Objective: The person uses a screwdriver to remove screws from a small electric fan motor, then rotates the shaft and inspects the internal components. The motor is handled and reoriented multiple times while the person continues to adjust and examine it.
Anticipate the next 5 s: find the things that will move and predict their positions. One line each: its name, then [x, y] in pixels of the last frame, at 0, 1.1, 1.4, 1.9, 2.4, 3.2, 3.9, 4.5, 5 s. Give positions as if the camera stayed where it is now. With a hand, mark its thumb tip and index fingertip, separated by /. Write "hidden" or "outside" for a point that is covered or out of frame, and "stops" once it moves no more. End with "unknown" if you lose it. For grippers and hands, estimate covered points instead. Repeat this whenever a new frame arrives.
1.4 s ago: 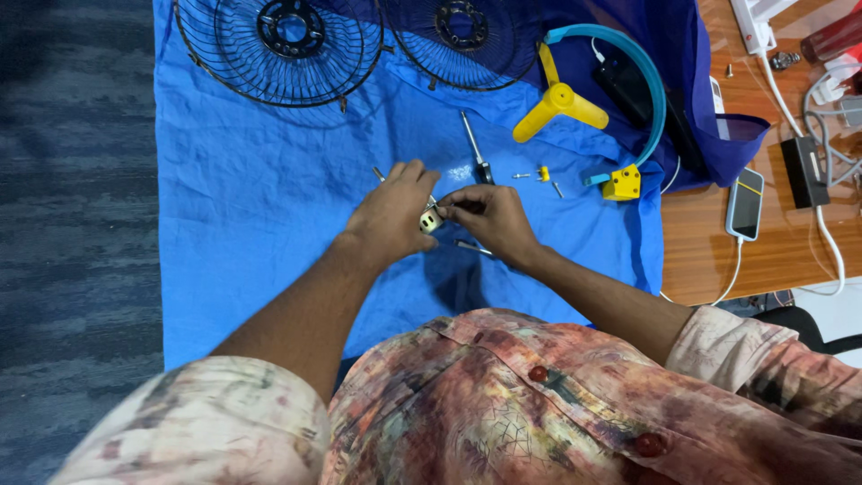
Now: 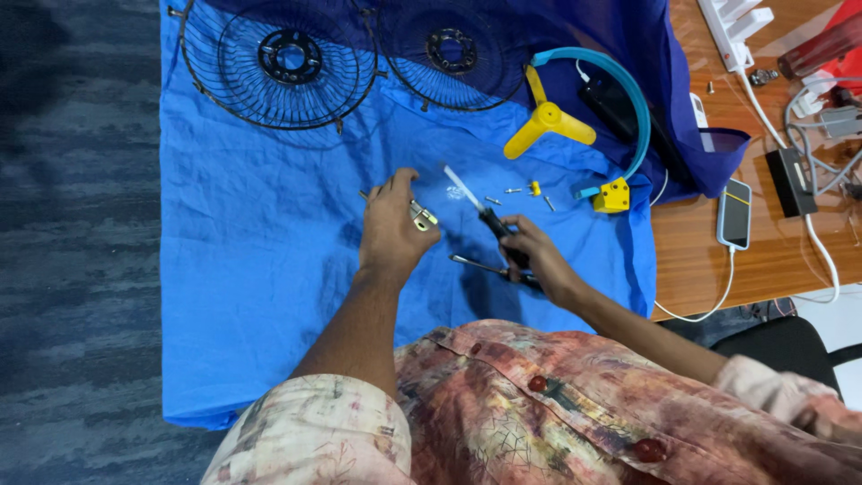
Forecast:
small metal fan motor: [420, 217] [421, 210] [414, 207] [403, 224] [403, 224] [397, 228] [391, 234] stops
long black-handled screwdriver: [490, 220] [492, 244] [493, 245] [494, 232] [491, 222] [449, 195] [401, 157] [392, 163] [426, 175]
small metal screw: hidden hidden hidden [431, 197] [439, 220] [438, 219] hidden hidden hidden
left hand: [432, 227]/[416, 176] [429, 221]/[412, 182] [430, 210]/[402, 181] [415, 207]/[385, 180] [416, 215]/[402, 184] [412, 217]/[383, 192] [405, 217]/[374, 194] [403, 217]/[370, 193] [401, 210]/[364, 193]
right hand: [504, 236]/[495, 230] [507, 258]/[502, 259] [508, 257]/[504, 260] [510, 245]/[504, 248] [510, 234]/[504, 243] [448, 223]/[454, 217] [400, 206]/[407, 203] [401, 208]/[407, 204] [405, 193]/[425, 209]

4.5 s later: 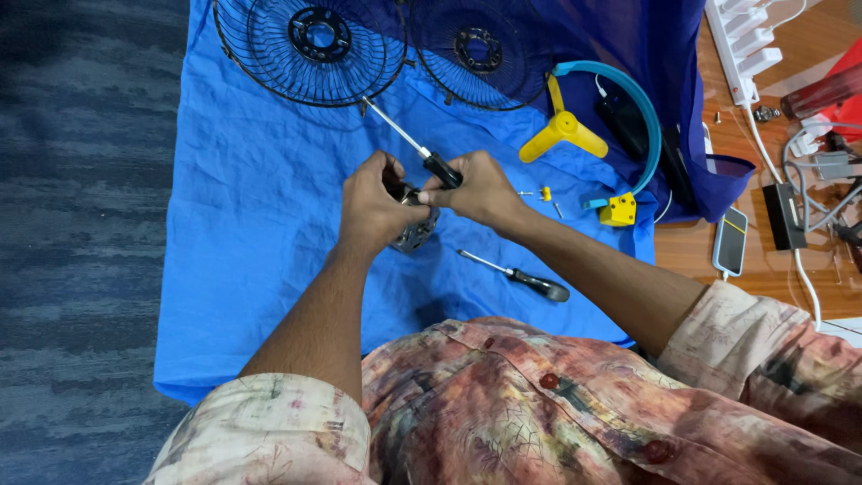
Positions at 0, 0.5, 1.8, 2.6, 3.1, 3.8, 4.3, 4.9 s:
long black-handled screwdriver: [424, 154] [455, 170] [485, 211] [486, 216] [489, 216] [493, 213] stops
right hand: [426, 199]/[432, 197] [431, 185]/[448, 204] [501, 222]/[496, 216] [507, 223]/[507, 233] [510, 217]/[508, 227] [519, 218]/[514, 229] [510, 242]/[522, 220] [530, 211]/[530, 231]

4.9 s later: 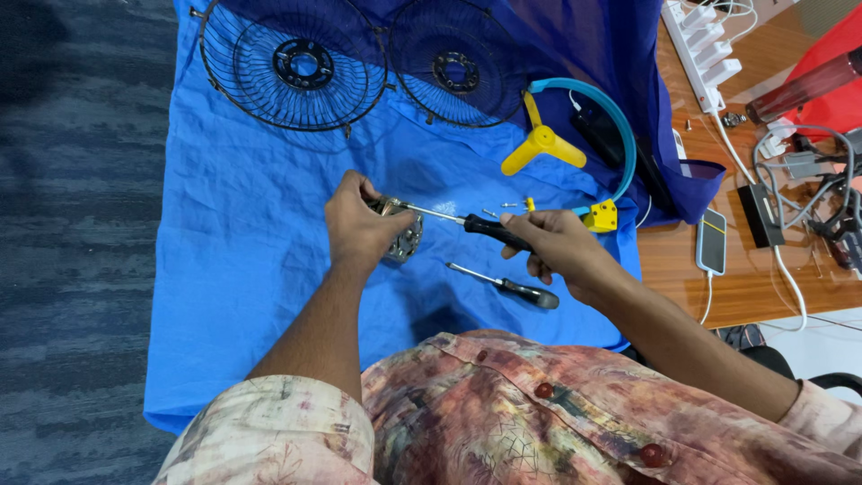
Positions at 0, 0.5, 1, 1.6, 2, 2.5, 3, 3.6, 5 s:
right hand: [507, 223]/[509, 242] [498, 243]/[507, 220] [499, 229]/[514, 206] [510, 220]/[508, 231] [506, 221]/[502, 248] [506, 244]/[511, 229] [516, 219]/[514, 234] [498, 250]/[501, 232] [506, 234]/[500, 247]

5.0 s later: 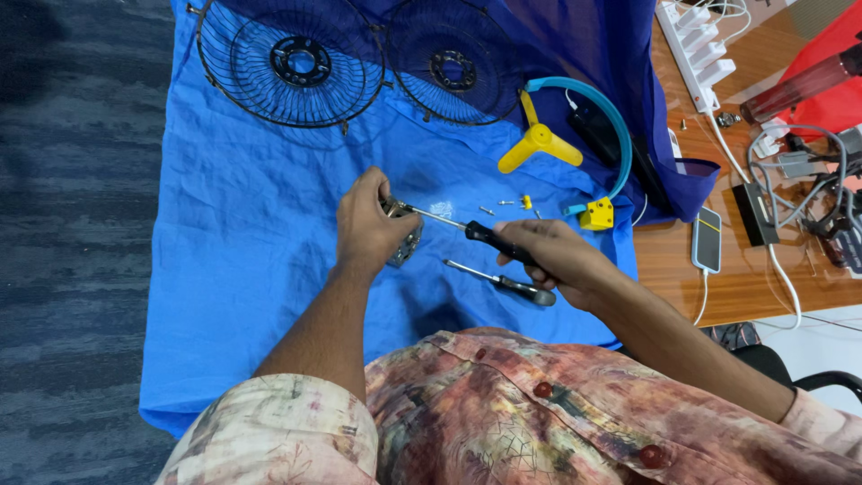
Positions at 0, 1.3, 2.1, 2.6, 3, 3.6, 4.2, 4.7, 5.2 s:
long black-handled screwdriver: [473, 230] [468, 211] [466, 204] [464, 202] [459, 204] [465, 202] [471, 202] [476, 211] [470, 220]
right hand: [507, 233]/[500, 245] [512, 206]/[526, 198] [517, 192]/[522, 205] [516, 190]/[518, 193] [510, 187]/[510, 199] [509, 199]/[516, 181] [522, 178]/[524, 184] [509, 198]/[518, 186] [515, 209]/[510, 219]

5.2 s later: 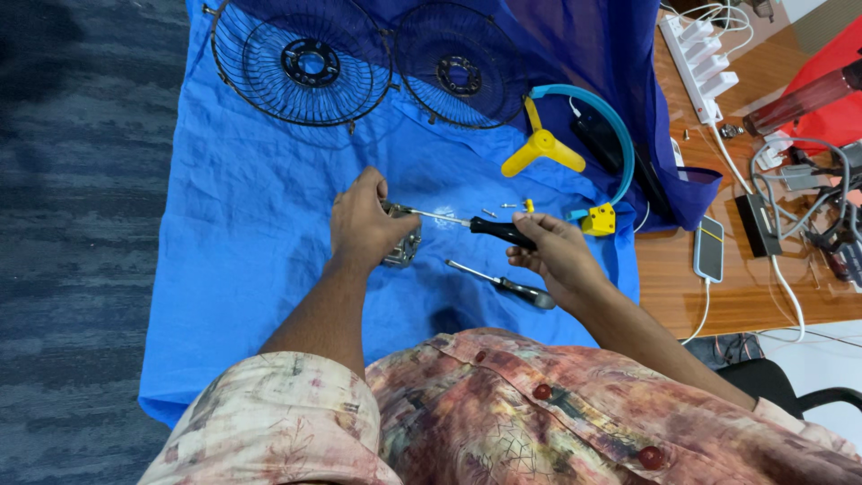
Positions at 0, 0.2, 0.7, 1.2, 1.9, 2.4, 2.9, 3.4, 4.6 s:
right hand: [521, 216]/[516, 226] [515, 221]/[512, 221] [515, 226]/[523, 223] [510, 233]/[518, 219] [526, 221]/[528, 210] [525, 226]/[522, 223] [520, 201]/[516, 235] [515, 206]/[524, 197] [521, 204]/[526, 217]

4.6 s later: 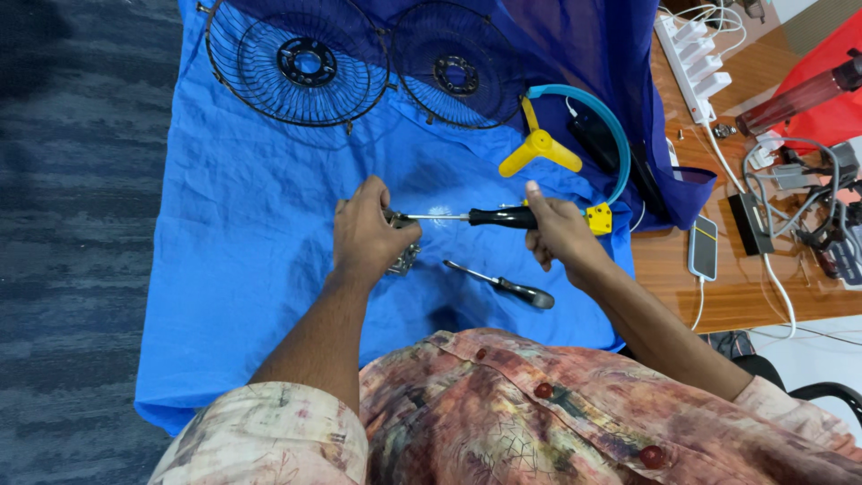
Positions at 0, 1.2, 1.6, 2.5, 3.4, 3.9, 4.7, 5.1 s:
right hand: [519, 205]/[523, 217] [515, 189]/[516, 176] [508, 187]/[507, 188] [511, 183]/[516, 206] [509, 213]/[519, 196] [517, 187]/[522, 211] [508, 218]/[519, 209] [509, 224]/[516, 206]

